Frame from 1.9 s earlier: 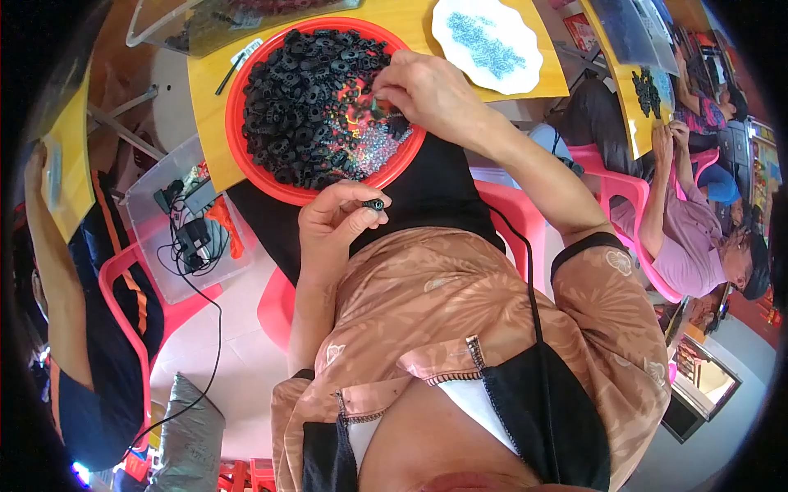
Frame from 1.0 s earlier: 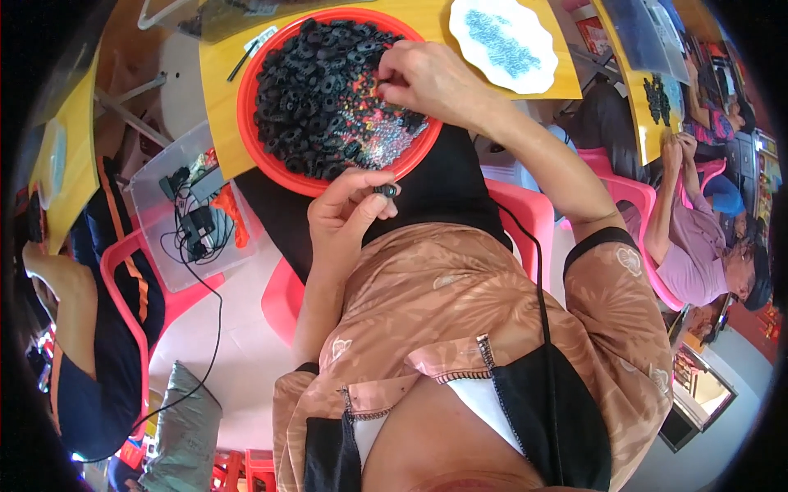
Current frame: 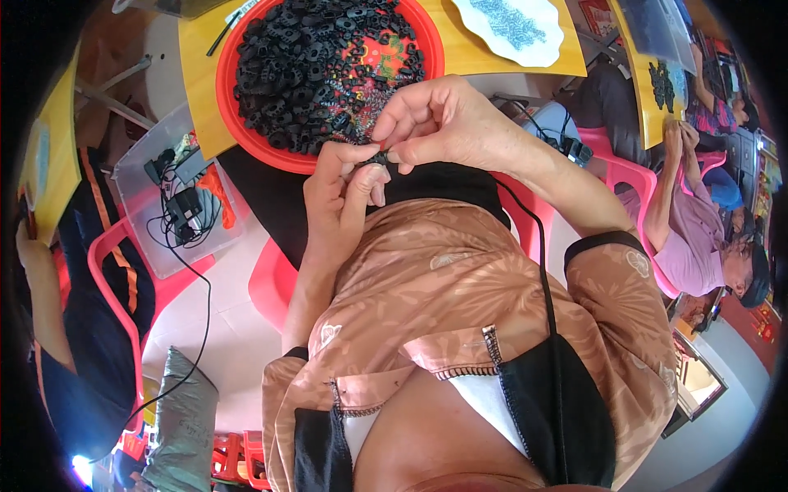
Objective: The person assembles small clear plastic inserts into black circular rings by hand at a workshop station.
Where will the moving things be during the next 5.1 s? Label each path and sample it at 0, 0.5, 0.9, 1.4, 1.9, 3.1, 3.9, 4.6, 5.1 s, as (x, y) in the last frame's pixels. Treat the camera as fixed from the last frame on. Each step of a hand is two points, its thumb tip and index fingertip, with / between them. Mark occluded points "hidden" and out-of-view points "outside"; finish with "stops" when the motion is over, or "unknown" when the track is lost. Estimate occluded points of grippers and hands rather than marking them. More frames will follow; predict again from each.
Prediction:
black plastic ring: (378, 160) (384, 173) (378, 172) (371, 170) (373, 183) hidden hidden hidden hidden
black plastic ring: hidden hidden hidden hidden hidden hidden (347, 118) (341, 149) (349, 148)
left hand: (371, 167)/(371, 154) (376, 179)/(375, 165) (381, 173)/(374, 164) (372, 173)/(372, 159) (389, 184)/(386, 174) (379, 169)/(381, 157) (350, 153)/(339, 114) (348, 157)/(338, 124) (349, 153)/(344, 133)
right hand: (400, 158)/(383, 143) (403, 172)/(389, 159) (387, 172)/(395, 171) (382, 161)/(391, 191) (387, 186)/(433, 208) outside (369, 125)/(361, 102) (383, 72)/(384, 66) (386, 140)/(389, 132)

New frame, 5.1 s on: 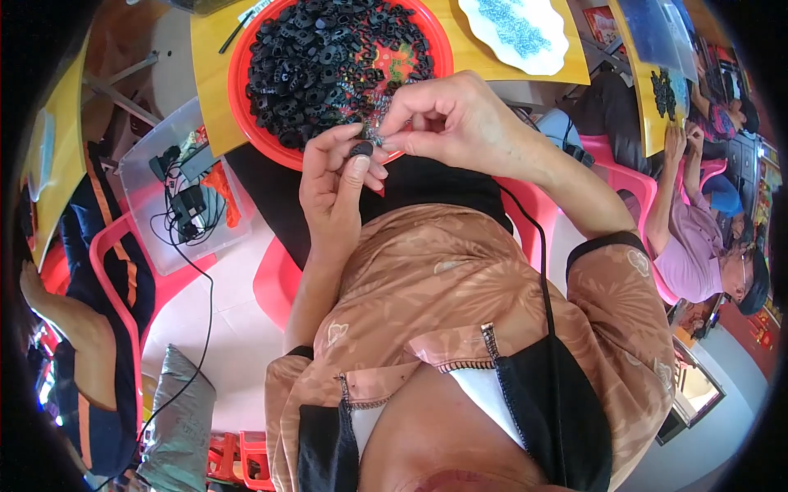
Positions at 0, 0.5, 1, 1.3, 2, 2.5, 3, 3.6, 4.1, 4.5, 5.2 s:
black plastic ring: (361, 150) (359, 150) (369, 160) (371, 161) (397, 192) (371, 161) (372, 160) (378, 158) (374, 157) (380, 164) (391, 177)
small clear coiled insert: (378, 141) (373, 144) (383, 129) (389, 156) hidden hidden hidden hidden hidden hidden hidden
left hand: (361, 155)/(356, 135) (359, 158)/(353, 129) (366, 159)/(359, 142) (372, 170)/(358, 152) (392, 196)/(388, 179) (369, 166)/(362, 160) (371, 164)/(364, 158) (376, 165)/(367, 152) (375, 163)/(364, 150) (381, 169)/(374, 160) (387, 181)/(382, 172)
right hand: (398, 143)/(400, 135) (398, 149)/(396, 143) (399, 127)/(395, 121) (409, 158)/(401, 147) (408, 205)/(385, 172) (387, 60)/(384, 49) (378, 60)/(371, 50) (406, 150)/(399, 142) (408, 159)/(396, 153) (405, 168)/(396, 157) (408, 183)/(408, 176)

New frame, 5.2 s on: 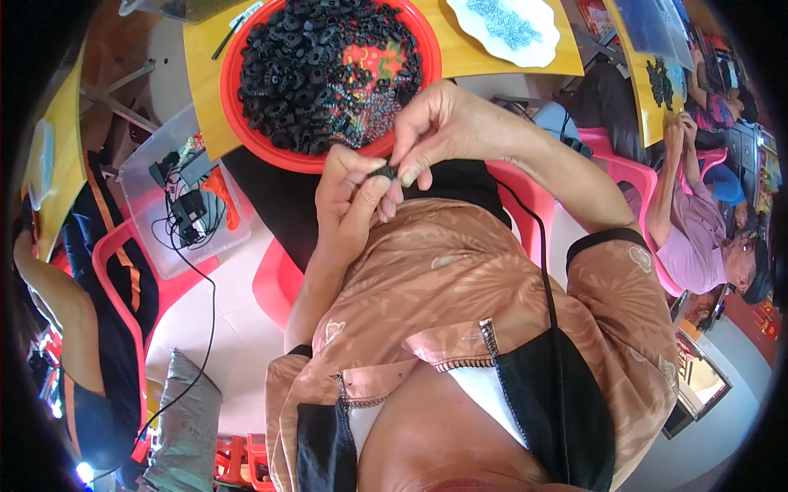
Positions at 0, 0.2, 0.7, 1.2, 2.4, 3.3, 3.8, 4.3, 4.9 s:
small clear coiled insert: hidden hidden hidden hidden hidden (368, 128) (357, 138) (352, 149) (353, 144)
left hand: (380, 176)/(374, 168) (383, 175)/(377, 167) (375, 165)/(360, 139) (369, 157)/(363, 138) (337, 151)/(349, 133) (353, 152)/(360, 136) (344, 151)/(340, 141) (342, 153)/(343, 148) (326, 150)/(339, 152)
right hand: (400, 177)/(400, 171) (395, 181)/(400, 175) outside (345, 30)/(343, 17) (403, 67)/(399, 59) (379, 125)/(365, 116) (363, 129)/(361, 132) (364, 150)/(369, 148) (375, 147)/(369, 128)

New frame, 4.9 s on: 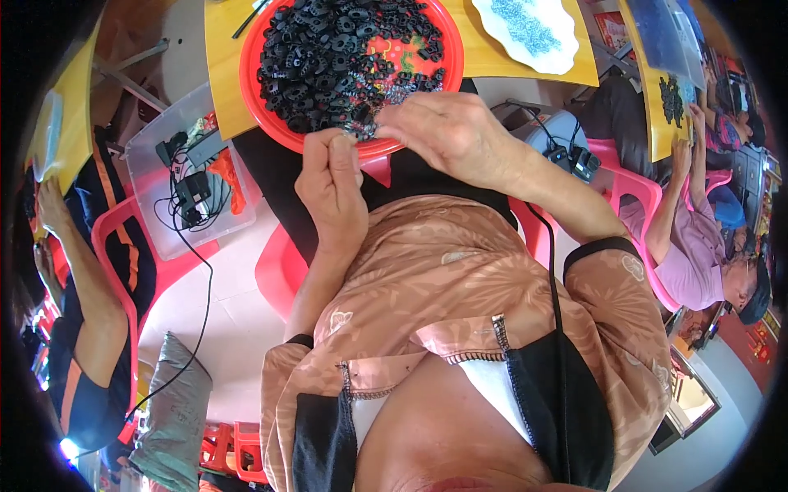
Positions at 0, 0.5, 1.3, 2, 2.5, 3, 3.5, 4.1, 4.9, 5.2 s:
black plastic ring: hidden hidden (370, 141) (379, 142) (411, 183) (398, 170) (378, 144) stops
small clear coiled insert: (370, 134) (373, 130) (387, 123) (396, 140) hidden hidden hidden hidden hidden hidden
small black plastic plug: hidden hidden hidden hidden hidden hidden (421, 51) (389, 126) (395, 133) (395, 141)
left hand: (341, 139)/(354, 142) (358, 142)/(370, 140) (373, 147)/(369, 126) (373, 147)/(358, 133) (405, 185)/(393, 170) (395, 172)/(381, 158) (374, 150)/(375, 133) unknown
right hand: (392, 139)/(387, 119) (390, 136)/(381, 121) (407, 126)/(402, 114) (414, 148)/(411, 136) (428, 193)/(426, 186) (414, 176)/(414, 175) (430, 55)/(431, 47) (401, 135)/(390, 126) (416, 141)/(412, 136) (416, 148)/(407, 139)

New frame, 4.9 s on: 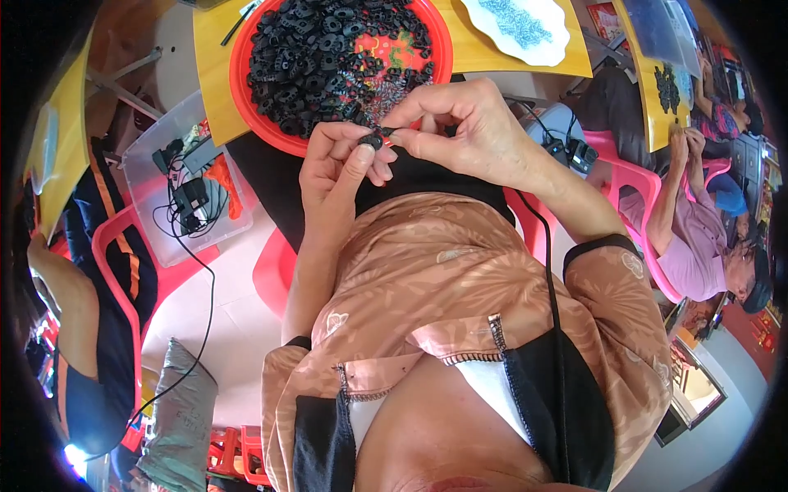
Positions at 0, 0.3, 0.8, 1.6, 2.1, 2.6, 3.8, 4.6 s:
black plastic ring: (371, 140) (373, 141) (375, 144) (371, 145) (378, 162) hidden hidden hidden
black plastic ring: hidden hidden hidden hidden hidden hidden (359, 110) (368, 137)
left hand: (364, 147)/(363, 133) (368, 148)/(364, 135) (372, 150)/(367, 140) (371, 151)/(366, 143) (375, 165)/(369, 155) (375, 154)/(359, 124) (362, 138)/(347, 106) (369, 141)/(371, 123)
right hand: (407, 139)/(403, 134) (407, 145)/(397, 137) (401, 144)/(391, 139) (392, 146)/(377, 127) (394, 165)/(394, 161) (422, 85)/(418, 92) (383, 123)/(385, 105) (430, 36)/(430, 27)

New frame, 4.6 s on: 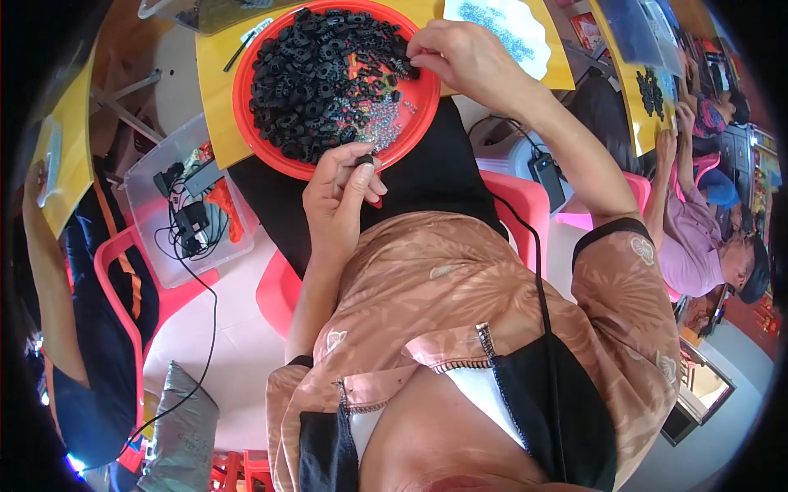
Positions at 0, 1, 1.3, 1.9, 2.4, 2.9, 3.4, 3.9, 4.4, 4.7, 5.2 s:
small clear coiled insert: hidden hidden (380, 74) (366, 91) (377, 86) (380, 88) (382, 90) (382, 89) (387, 76) (373, 107) (372, 106)
left hand: (365, 164)/(367, 147) (361, 158)/(363, 154) (365, 109)/(361, 94) (361, 89)/(362, 93) (368, 78)/(372, 81) (368, 78)/(373, 82) (364, 84)/(368, 94) (362, 81)/(365, 91) (370, 86)/(363, 69) (362, 101)/(361, 105) (355, 100)/(357, 114)
right hand: (418, 60)/(418, 53) (398, 71)/(400, 64) (394, 83)/(399, 71) (378, 93)/(375, 108) (388, 95)/(382, 89) (391, 102)/(388, 95) (396, 99)/(405, 85) (398, 96)/(399, 85) (403, 88)/(398, 81) (387, 114)/(378, 106) (392, 110)/(390, 100)

